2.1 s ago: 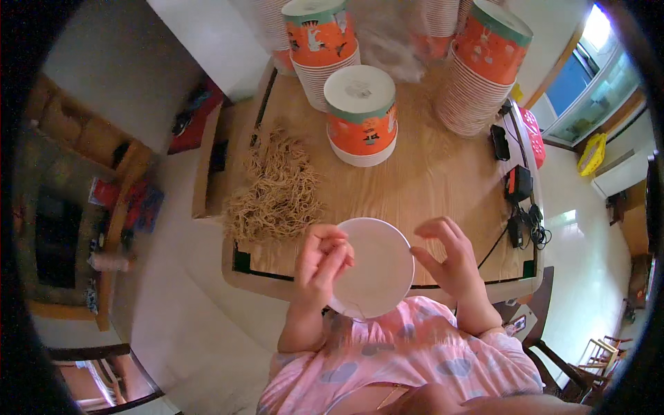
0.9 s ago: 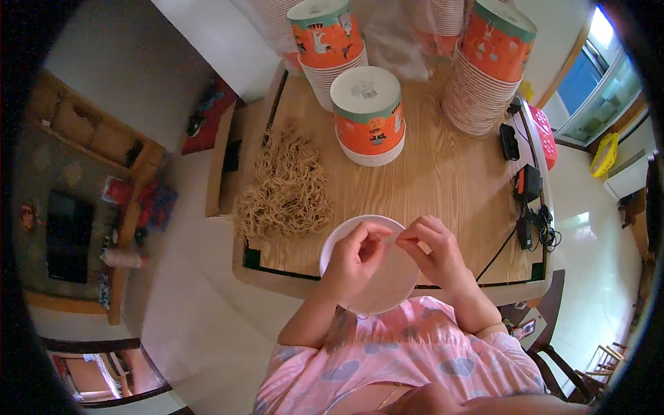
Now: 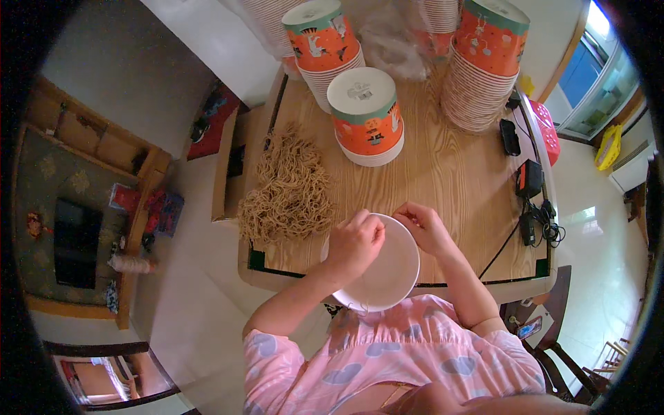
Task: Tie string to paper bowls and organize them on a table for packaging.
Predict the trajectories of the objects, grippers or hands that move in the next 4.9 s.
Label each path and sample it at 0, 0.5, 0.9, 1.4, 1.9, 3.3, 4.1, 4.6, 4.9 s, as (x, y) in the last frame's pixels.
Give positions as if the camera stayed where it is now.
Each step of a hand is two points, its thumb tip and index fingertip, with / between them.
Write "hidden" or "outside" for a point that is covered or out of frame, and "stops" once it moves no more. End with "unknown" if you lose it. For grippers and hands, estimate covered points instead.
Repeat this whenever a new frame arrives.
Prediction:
orange and green paper bowl: (378, 267) (377, 267) (379, 268) (381, 269) (381, 270) (384, 271) (384, 271) (384, 275) (388, 279)
piece of tan twine: (363, 280) (365, 281) (366, 282) (366, 284) (368, 285) (372, 285) (372, 285) (359, 282) (356, 266)
left hand: (379, 231)/(375, 231) (379, 229)/(375, 229) (381, 229)/(377, 229) (384, 229)/(380, 230) (387, 232)/(384, 232) (392, 232)/(391, 227) (395, 234)/(393, 232) (388, 229)/(384, 221) (391, 226)/(390, 225)
right hand: (397, 218)/(395, 221) (396, 218)/(395, 221) (395, 218)/(391, 220) (401, 220)/(393, 218) (401, 223)/(396, 221) (404, 220)/(402, 222) (403, 224)/(402, 225) (405, 207)/(404, 207) (396, 206)/(395, 203)

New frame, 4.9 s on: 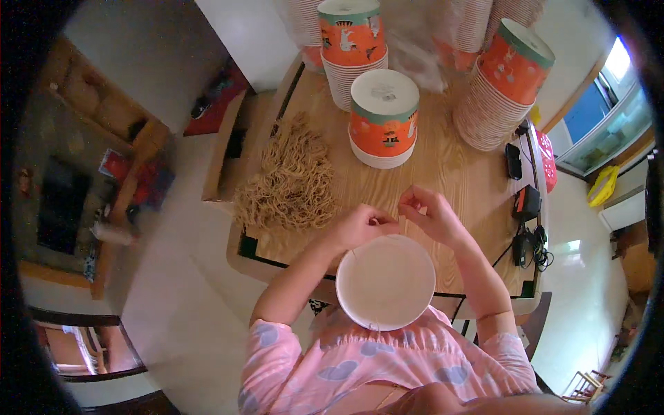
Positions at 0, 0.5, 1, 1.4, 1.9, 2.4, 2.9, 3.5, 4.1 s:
orange and green paper bowl: (385, 281) (405, 274) (405, 271) (408, 271) (416, 264) stops
piece of tan twine: (355, 265) (390, 230) (404, 265) (398, 277) (401, 270) stops
left hand: (394, 229)/(392, 228) (393, 221)/(392, 223) (391, 219)/(392, 220) (393, 218)/(395, 220) (393, 210)/(397, 213) (392, 212)/(392, 219) (380, 216)/(383, 221) (385, 227)/(387, 217) (388, 228)/(395, 219)
right hand: (403, 210)/(401, 207) (394, 215)/(393, 211) (396, 198)/(386, 185) (396, 199)/(394, 197) (390, 197)/(395, 195) (396, 197)/(401, 199) (395, 208)/(396, 204) (392, 208)/(392, 205) (395, 201)/(397, 202)

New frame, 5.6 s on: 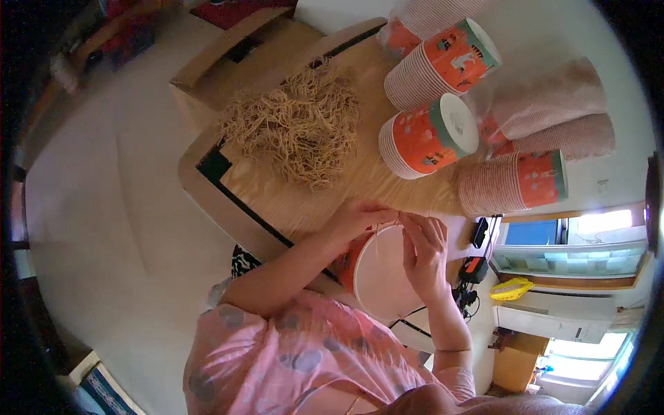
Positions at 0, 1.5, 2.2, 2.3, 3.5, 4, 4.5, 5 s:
left hand: (393, 216)/(397, 217) (384, 214)/(386, 212) (377, 217)/(378, 213) (377, 216)/(377, 213) (369, 208)/(370, 210) (373, 218)/(373, 215) stops
right hand: (411, 231)/(407, 215) (395, 220)/(399, 210) (388, 219)/(393, 214) stops

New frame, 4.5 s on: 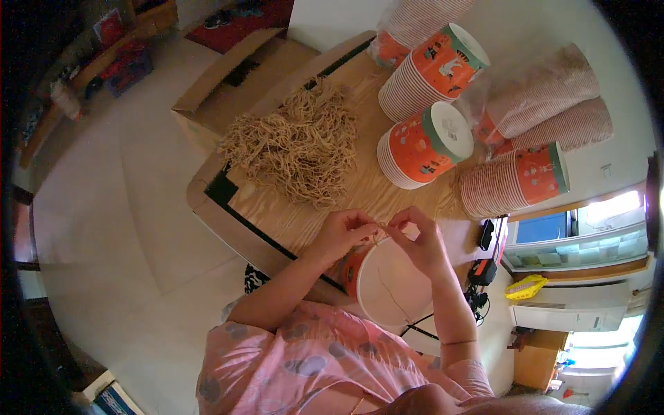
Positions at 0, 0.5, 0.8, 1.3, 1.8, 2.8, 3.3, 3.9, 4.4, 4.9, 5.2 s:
piece of tan twine: (382, 280) (382, 280) (381, 281) (384, 281) (390, 280) (392, 280) (392, 281) (392, 281) (392, 280) (400, 280) (398, 279)
left hand: (374, 228)/(375, 228) (375, 226)/(379, 227) (378, 229)/(379, 227) (371, 224)/(374, 224) (367, 217)/(369, 216) (371, 227)/(373, 220) (371, 226)/(372, 223) (365, 222)/(366, 220) (370, 223)/(371, 222) (376, 225)/(372, 224) (377, 225)/(374, 226)

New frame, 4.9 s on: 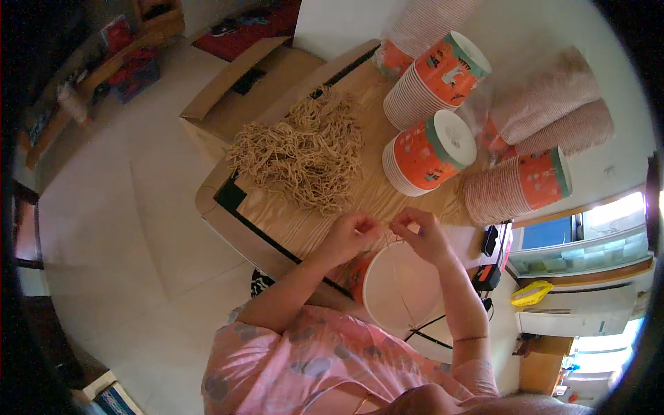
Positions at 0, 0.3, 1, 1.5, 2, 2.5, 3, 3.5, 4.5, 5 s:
orange and green paper bowl: (398, 287) (397, 287) (396, 290) (387, 311) (386, 310) (387, 307) (386, 307) (383, 305) (391, 306) (392, 301)
piece of tan twine: (404, 284) (402, 283) (382, 289) (375, 307) (384, 303) (382, 302) (384, 302) (379, 300) (388, 268) (409, 271)
left hand: (379, 231)/(376, 230) (381, 231)/(378, 232) (385, 243)/(383, 240) (375, 254)/(377, 255) (385, 247)/(384, 246) (382, 242)/(382, 241) (377, 238)/(376, 237) (373, 249)/(375, 239) (394, 278)/(390, 265) (387, 280)/(399, 268)
right hand: (393, 227)/(392, 225) (388, 226)/(388, 224) (395, 236)/(394, 239) (396, 259)/(393, 267) (392, 249)/(388, 258) (390, 253)/(389, 258) (391, 259)/(388, 264) (391, 257)/(391, 256) (411, 250)/(411, 242) (414, 275)/(408, 264)

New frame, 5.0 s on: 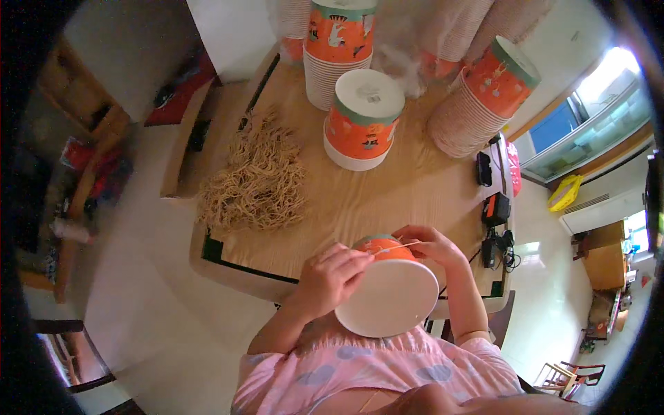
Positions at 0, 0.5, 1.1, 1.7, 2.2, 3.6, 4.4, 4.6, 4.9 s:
orange and green paper bowl: (386, 284) (539, 80) (518, 63) (507, 74) (502, 80) stops
piece of tan twine: (392, 248) (505, 82) (498, 78) (488, 91) (484, 96) hidden hidden hidden hidden
left hand: (363, 270)/(369, 255) (344, 230)/(343, 225) (346, 233)/(345, 232) (348, 233)/(346, 232) (348, 233)/(346, 231) (460, 114)/(456, 109) (465, 77)/(458, 74) (464, 85)/(458, 81) (462, 81)/(457, 79)
right hand: (406, 247)/(397, 238) (576, 126)/(587, 113) (557, 80)/(555, 61) (542, 87)/(540, 68) (534, 93)/(534, 71) (519, 83)/(520, 69) stops

